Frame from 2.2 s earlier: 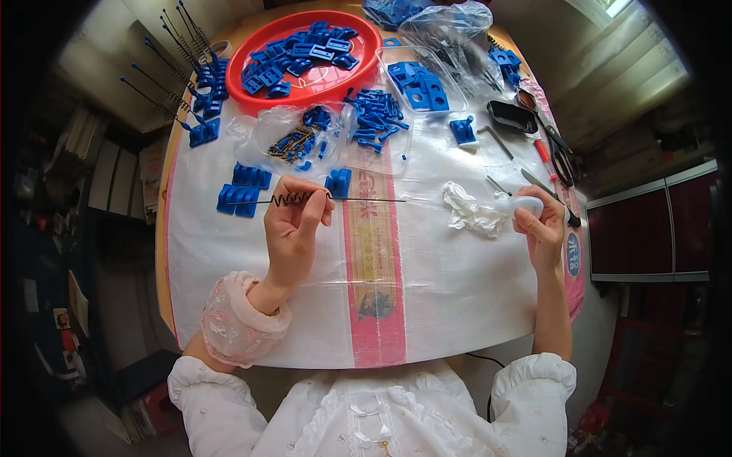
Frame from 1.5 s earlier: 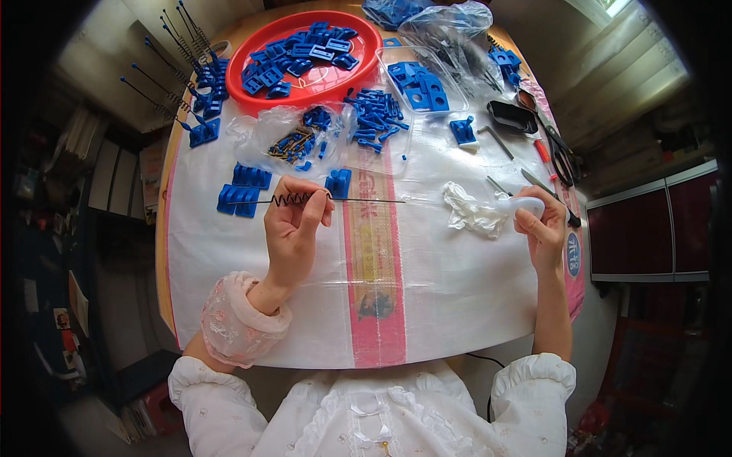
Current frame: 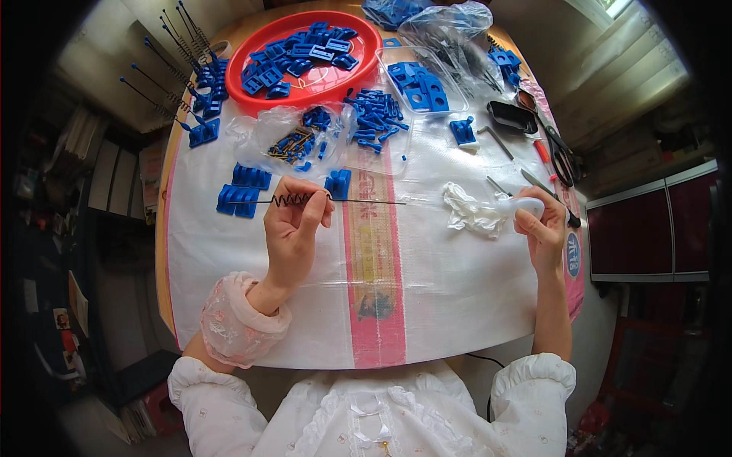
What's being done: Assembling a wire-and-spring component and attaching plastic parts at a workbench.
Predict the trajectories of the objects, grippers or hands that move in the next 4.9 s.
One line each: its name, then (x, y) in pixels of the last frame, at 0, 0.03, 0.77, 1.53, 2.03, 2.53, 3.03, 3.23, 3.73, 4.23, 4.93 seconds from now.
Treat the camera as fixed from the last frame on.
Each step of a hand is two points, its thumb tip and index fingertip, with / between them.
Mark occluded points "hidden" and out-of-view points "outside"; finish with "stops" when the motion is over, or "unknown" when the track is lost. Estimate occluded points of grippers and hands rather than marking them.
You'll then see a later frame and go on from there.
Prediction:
black wire rod with coil spring: hidden hidden (310, 199) (310, 198) (311, 198) (310, 199) (309, 202) (312, 200) (322, 199) (332, 179) (387, 142)
white glue bottle with long nozzle: (524, 207) (524, 207) (524, 208) (524, 207) (524, 207) (532, 197) (540, 180) (541, 176) (530, 150) (510, 146) (498, 158)
right hand: (518, 211)/(517, 203) (518, 211)/(517, 204) (519, 211)/(518, 203) (518, 211)/(517, 203) (519, 211)/(518, 202) (537, 195)/(526, 187) (541, 184)/(540, 172) (542, 177)/(547, 169) (530, 154)/(524, 136) (504, 150)/(508, 139) (497, 158)/(503, 147)

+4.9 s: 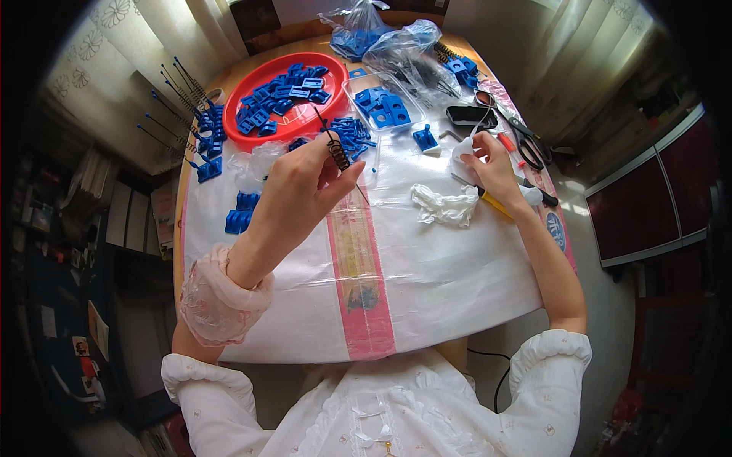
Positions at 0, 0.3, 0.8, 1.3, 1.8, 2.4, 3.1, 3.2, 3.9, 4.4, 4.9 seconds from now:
black wire rod with coil spring: (340, 155) (356, 150) (341, 143) (344, 144) (375, 143) (404, 129) (447, 100) (450, 99) (453, 98) (459, 98) (470, 98)
white glue bottle with long nozzle: (462, 157) (463, 157) (463, 155) (448, 152) stops
tiny blue plastic end cap: (374, 170) (374, 170) (374, 170) (374, 170) (374, 170) (374, 170) (374, 170) hidden hidden hidden (374, 189)
left hand: (360, 167)/(337, 166) (372, 164)/(346, 162) (362, 153)/(344, 157) (365, 154)/(348, 156) (390, 159)/(367, 153) (402, 151)/(378, 145) (354, 171)/(360, 171) (364, 171)/(369, 171) (373, 173)/(376, 173) (368, 164)/(370, 161) (366, 193)/(372, 186)
right hand: (463, 158)/(468, 147) (465, 157)/(470, 146) (475, 157)/(480, 142) (427, 177)/(426, 171) (379, 175)/(375, 171) (397, 164)/(395, 166) (433, 131)/(432, 130) (436, 129)/(436, 128) (441, 127)/(440, 126) (446, 121)/(445, 120) (458, 115)/(452, 111)

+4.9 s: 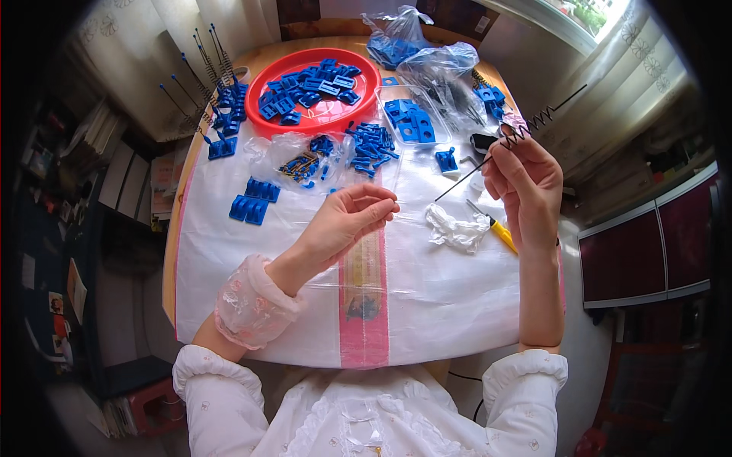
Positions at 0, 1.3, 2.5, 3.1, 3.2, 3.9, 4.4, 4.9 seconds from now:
black wire rod with coil spring: (515, 137) (490, 152) (471, 176) (458, 179) stops
tiny blue plastic end cap: (396, 202) (391, 224) stops
left hand: (388, 204)/(393, 198) (382, 223)/(390, 219) (383, 217)/(394, 226) stops
right hand: (500, 150)/(495, 146) (468, 169)/(466, 161) (439, 197)/(440, 184) (425, 204)/(424, 193) stops

